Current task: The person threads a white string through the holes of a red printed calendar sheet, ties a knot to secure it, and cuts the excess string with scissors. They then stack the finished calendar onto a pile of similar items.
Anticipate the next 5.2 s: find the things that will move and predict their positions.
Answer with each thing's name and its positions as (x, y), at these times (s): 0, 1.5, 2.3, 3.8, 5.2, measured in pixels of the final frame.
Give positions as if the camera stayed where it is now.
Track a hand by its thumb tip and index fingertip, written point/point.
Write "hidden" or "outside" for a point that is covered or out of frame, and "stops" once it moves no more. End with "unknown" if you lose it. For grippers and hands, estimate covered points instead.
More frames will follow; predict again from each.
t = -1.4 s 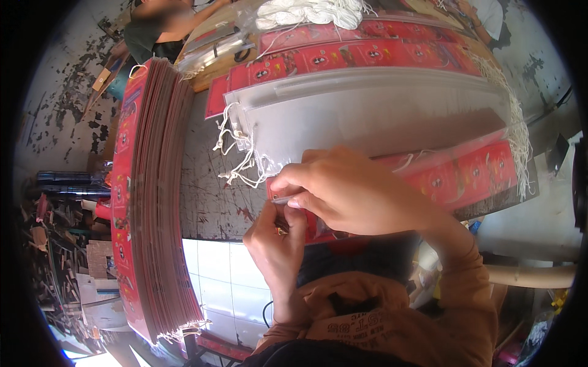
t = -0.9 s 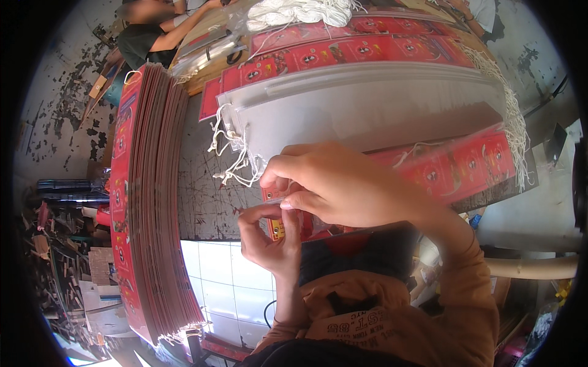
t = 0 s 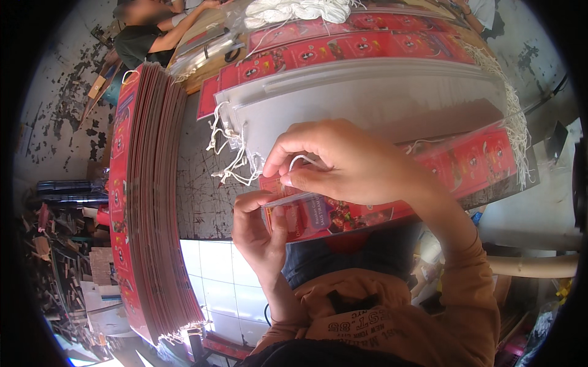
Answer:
red printed calendar sheet with grey back: (404, 150) (383, 151) (378, 155) (378, 163) (388, 162)
white string: (303, 160) (452, 161) (402, 205) (380, 215) hidden
left hand: (280, 207)/(266, 198) (265, 196)/(251, 182) (274, 218)/(252, 185) (276, 230)/(257, 187) (219, 220)/(233, 201)
right hand: (289, 175)/(278, 171) (489, 170)/(488, 164) (308, 235)/(306, 228) (301, 247)/(298, 239) (303, 253)/(307, 250)

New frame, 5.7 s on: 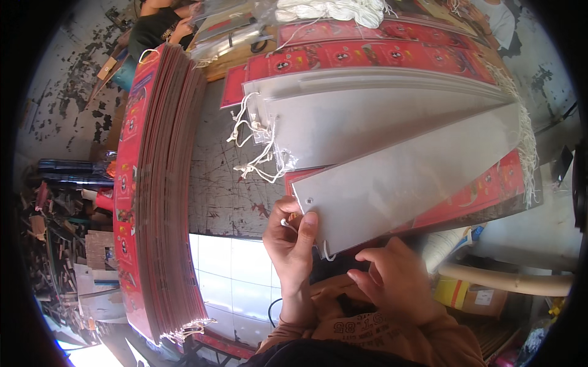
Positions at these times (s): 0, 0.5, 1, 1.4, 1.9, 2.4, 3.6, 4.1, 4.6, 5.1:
red printed calendar sheet with grey back: (418, 174) (417, 173) (417, 171) (420, 174) (422, 172) (420, 169) (419, 168) (421, 170) (423, 168) (430, 170)
white string: (327, 255) (328, 258) (394, 235) (383, 243) (330, 245) (325, 245) (335, 252) (296, 232) (297, 234) (359, 262)
left hand: (312, 215)/(304, 207) (312, 213)/(300, 206) (311, 209)/(299, 203) (312, 209)/(298, 195) (318, 220)/(306, 199) (322, 223)/(309, 199) (327, 220)/(312, 204) (329, 223)/(311, 198) (332, 224)/(308, 201) (329, 214)/(310, 189)
right hand: (350, 278)/(362, 260) (325, 273)/(332, 260) (495, 224)/(474, 249) (525, 204)/(514, 205) (341, 222)/(340, 209) (333, 232)/(328, 207) (340, 227)/(334, 203) (337, 225)/(328, 212) (329, 218)/(337, 212) (353, 198)/(358, 194)

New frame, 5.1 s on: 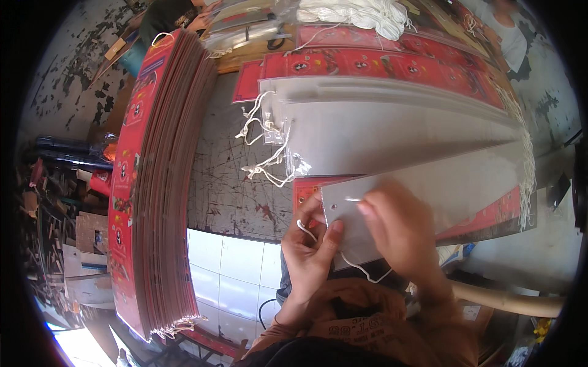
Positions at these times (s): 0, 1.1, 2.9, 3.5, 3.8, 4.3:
red printed calendar sheet with grey back: (439, 188) (440, 188) (441, 188) (441, 199) (449, 197) (461, 197)
white string: (363, 272) (361, 268) (358, 269) (357, 256) (362, 252) (320, 240)
left hand: (337, 222)/(320, 195) (338, 221)/(323, 200) (335, 218)/(330, 192) (333, 229)/(327, 218) (334, 229)/(329, 216) (194, 216)/(205, 200)
right hand: (364, 209)/(370, 205) (379, 215)/(378, 199) (371, 208)/(366, 202) (384, 229)/(389, 220) (364, 219)/(380, 197) (384, 215)/(397, 204)

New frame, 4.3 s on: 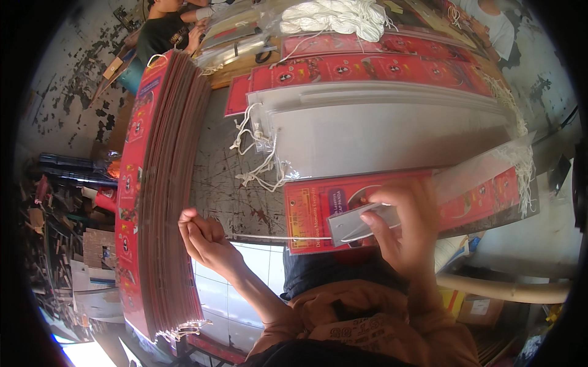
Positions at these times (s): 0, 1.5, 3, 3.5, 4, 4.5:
red printed calendar sheet with grey back: (443, 186) (438, 181) (429, 177) (420, 172) (416, 176) (415, 177)
white string: (308, 239) (357, 240) (347, 231) (338, 227) (331, 230) (327, 234)
left hand: (193, 223)/(203, 208) (324, 225)/(321, 212) (321, 213)/(306, 179) (313, 204)/(304, 180) stops
right hand: (367, 211)/(378, 199) (361, 204)/(369, 188) (350, 192)/(360, 177) (338, 185)/(345, 169) (323, 234)/(346, 235) (307, 265)/(326, 265)

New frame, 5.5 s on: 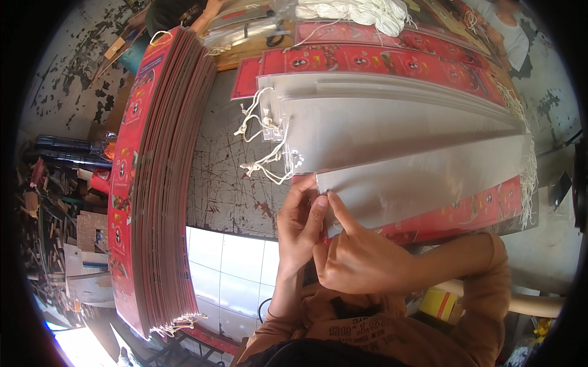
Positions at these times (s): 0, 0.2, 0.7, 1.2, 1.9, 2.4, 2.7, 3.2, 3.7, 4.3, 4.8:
left hand: (322, 198)/(316, 173) (323, 199)/(318, 173) (322, 207)/(319, 181) (321, 205)/(316, 179) (320, 208)/(312, 182) (321, 210)/(316, 182) (321, 208)/(316, 182) (317, 211)/(310, 190) (317, 210)/(310, 186) (317, 209)/(309, 185) (313, 200)/(300, 170)
right hand: (342, 254)/(354, 258) (345, 245)/(356, 243) (335, 236)/(345, 233) (339, 232)/(349, 228) (339, 228)/(346, 218) (343, 227)/(353, 223) (343, 229)/(350, 227) (339, 234)/(350, 237) (340, 232)/(350, 237) (339, 233)/(348, 235) (329, 242)/(339, 238)

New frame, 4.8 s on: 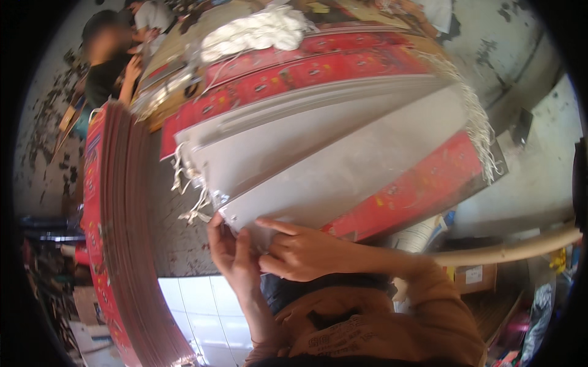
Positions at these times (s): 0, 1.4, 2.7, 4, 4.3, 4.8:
red printed calendar sheet with grey back: (358, 170) (360, 173) (367, 182) stops
black-handled scissors: (178, 73) (178, 73) (179, 78) (167, 59) (150, 53) (202, 48)
left hand: (244, 230)/(226, 208) (238, 229)/(210, 206) (197, 93)/(189, 96) (161, 64)/(164, 68) (140, 57)/(148, 54) (145, 76)/(188, 66)
right hand: (273, 263)/(281, 258) (267, 260)/(282, 250) (301, 218)/(307, 223) (283, 211)/(291, 220) (282, 210)/(292, 217) (294, 222)/(301, 195)

